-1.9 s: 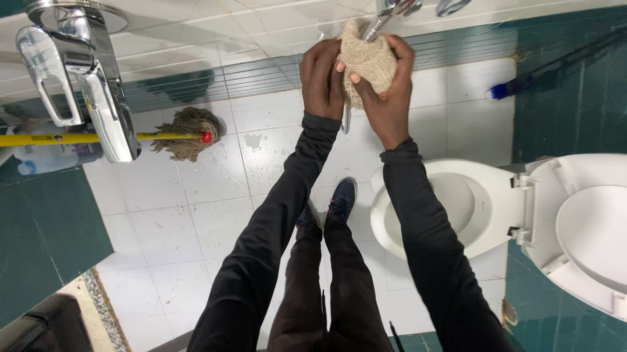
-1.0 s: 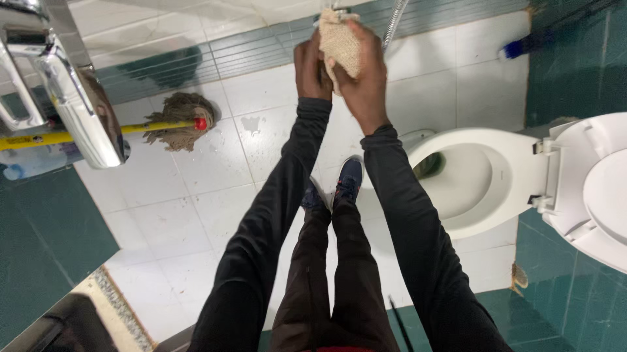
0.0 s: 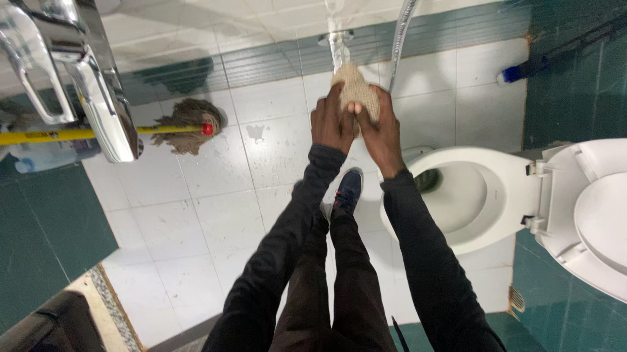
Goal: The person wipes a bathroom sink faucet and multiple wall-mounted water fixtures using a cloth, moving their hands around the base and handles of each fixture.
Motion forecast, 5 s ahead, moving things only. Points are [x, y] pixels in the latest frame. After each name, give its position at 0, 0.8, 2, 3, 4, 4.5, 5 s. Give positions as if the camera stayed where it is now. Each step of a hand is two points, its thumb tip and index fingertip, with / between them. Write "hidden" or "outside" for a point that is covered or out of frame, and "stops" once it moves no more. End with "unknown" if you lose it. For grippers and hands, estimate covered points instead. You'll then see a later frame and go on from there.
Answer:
beige knitted cloth: [357, 92] [353, 101] [335, 56] [347, 104] [383, 78] [488, 102] [451, 58]
left hand: [350, 106]/[339, 83] [343, 112]/[337, 102] [323, 76]/[320, 60] [339, 121]/[335, 105] [364, 104]/[359, 70] [431, 145]/[453, 104] [398, 93]/[416, 56]
right hand: [357, 105]/[371, 83] [353, 113]/[365, 84] [328, 78]/[352, 42] [339, 122]/[359, 91] [374, 99]/[394, 64] [465, 125]/[557, 89] [440, 82]/[490, 29]

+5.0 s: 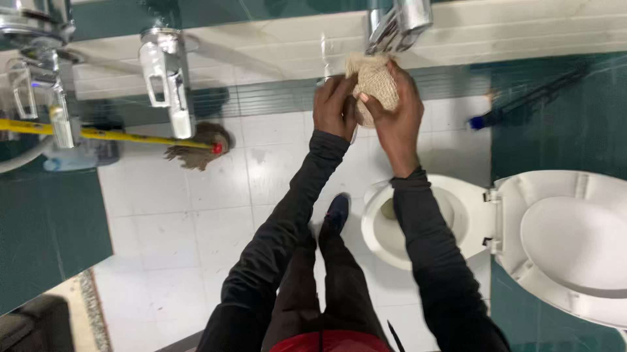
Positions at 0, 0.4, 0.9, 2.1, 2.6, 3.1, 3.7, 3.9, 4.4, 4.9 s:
beige knitted cloth: [375, 86] [476, 41] [398, 17] outside [99, 5] outside outside outside [196, 104] [210, 45]
left hand: [345, 110]/[352, 83] [407, 98]/[423, 44] [363, 40]/outside [145, 40]/outside [99, 54]/outside outside [111, 35]/outside outside [189, 127]/[171, 90] [211, 52]/[189, 16]
right hand: [368, 101]/[394, 68] [458, 79]/[565, 0] [388, 41]/outside outside [102, 19]/outside outside [80, 18]/outside outside [190, 115]/[203, 67] [183, 42]/[204, 26]

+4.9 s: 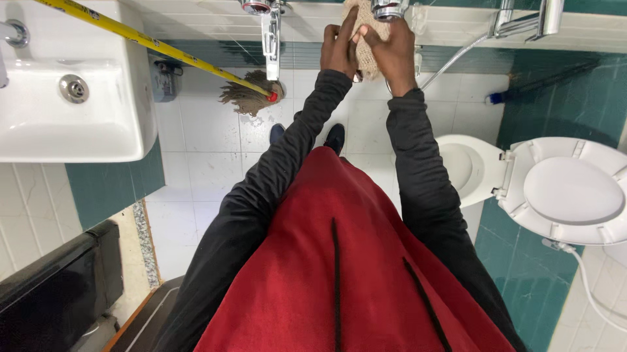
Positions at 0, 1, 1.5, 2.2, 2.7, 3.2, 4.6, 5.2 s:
beige knitted cloth: [366, 34] [370, 46] [329, 64] [279, 73] [282, 26] [270, 78] outside outside
left hand: [352, 37]/[353, 10] [350, 61]/[354, 37] [305, 91]/[301, 56] [266, 78]/[266, 56] [268, 24]/[268, 1] [254, 99]/[248, 75] outside outside
right hand: [361, 32]/[372, 22] [359, 54]/[382, 32] [326, 77]/[358, 38] [276, 81]/[285, 55] [266, 27]/outside [266, 96]/[278, 56] outside outside

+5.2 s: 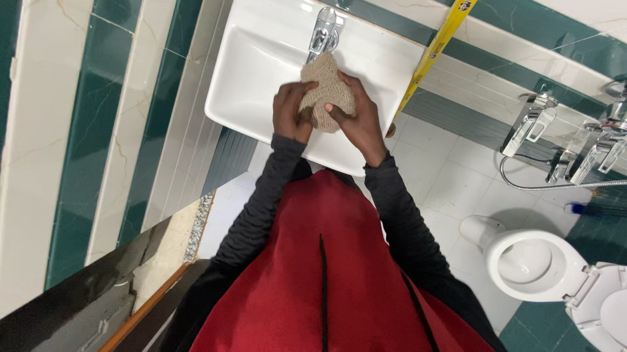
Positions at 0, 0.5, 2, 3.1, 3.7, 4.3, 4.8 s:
beige knitted cloth: [326, 90] [361, 36] [369, 31] [375, 52] [390, 26] [376, 262] [345, 334]
left hand: [307, 109]/[316, 81] [344, 56]/[350, 15] [342, 39]/outside [341, 63]/[367, 32] [357, 49]/[372, 17] [296, 223]/[305, 213] [272, 349]/[282, 337]
right hand: [325, 104]/[338, 69] [351, 33]/[369, 30] [359, 21]/[380, 2] [368, 53]/[394, 30] [371, 40]/[408, 8] [368, 266]/[391, 265] [307, 327]/[321, 326]

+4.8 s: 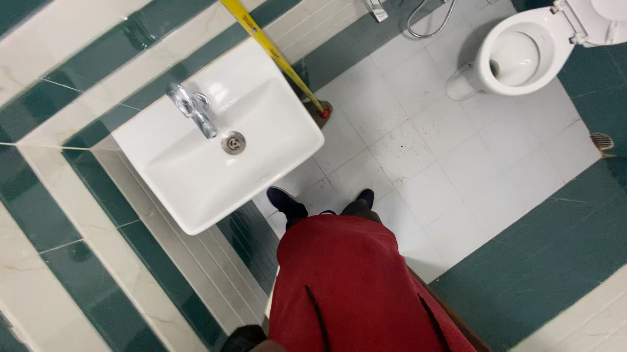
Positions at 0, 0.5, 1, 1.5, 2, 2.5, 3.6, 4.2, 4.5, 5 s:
beige knitted cloth: [418, 226] [467, 283] [461, 262] [499, 157] [432, 6] outside outside outside outside outside
left hand: [330, 270]/[332, 257] [450, 282]/[445, 274] [479, 235]/[472, 230] [484, 112]/[472, 113] [433, 20]/outside outside outside outside outside outside
right hand: [397, 257]/[407, 246] [461, 273]/[471, 260] [449, 255]/[454, 247] [506, 154]/[510, 155] [439, 15]/outside outside outside outside outside outside

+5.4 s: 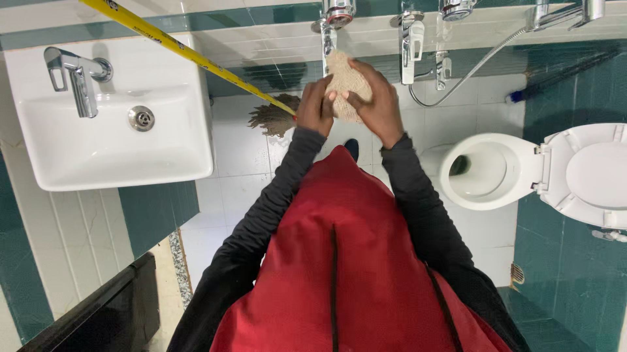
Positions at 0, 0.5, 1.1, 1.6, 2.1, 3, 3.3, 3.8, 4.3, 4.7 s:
beige knitted cloth: [346, 86] [327, 49] [324, 62] [332, 99] [345, 60] [341, 74] [336, 96] [336, 89] [333, 92] [416, 100]
left hand: [333, 92]/[330, 74] [312, 55]/[311, 33] [314, 82]/[308, 62] [326, 111]/[321, 94] [332, 67]/[331, 48] [328, 86]/[325, 78] [332, 102]/[328, 91] [328, 100]/[326, 89] [326, 100]/[318, 88] [397, 111]/[389, 95]
right hand: [343, 95]/[351, 59] [320, 59]/[336, 26] [328, 79]/[332, 41] [329, 106]/[337, 75] [339, 66]/[359, 35] [341, 88]/[353, 55] [340, 102]/[348, 69] [337, 103]/[343, 71] [340, 106]/[344, 74] [420, 109]/[436, 78]

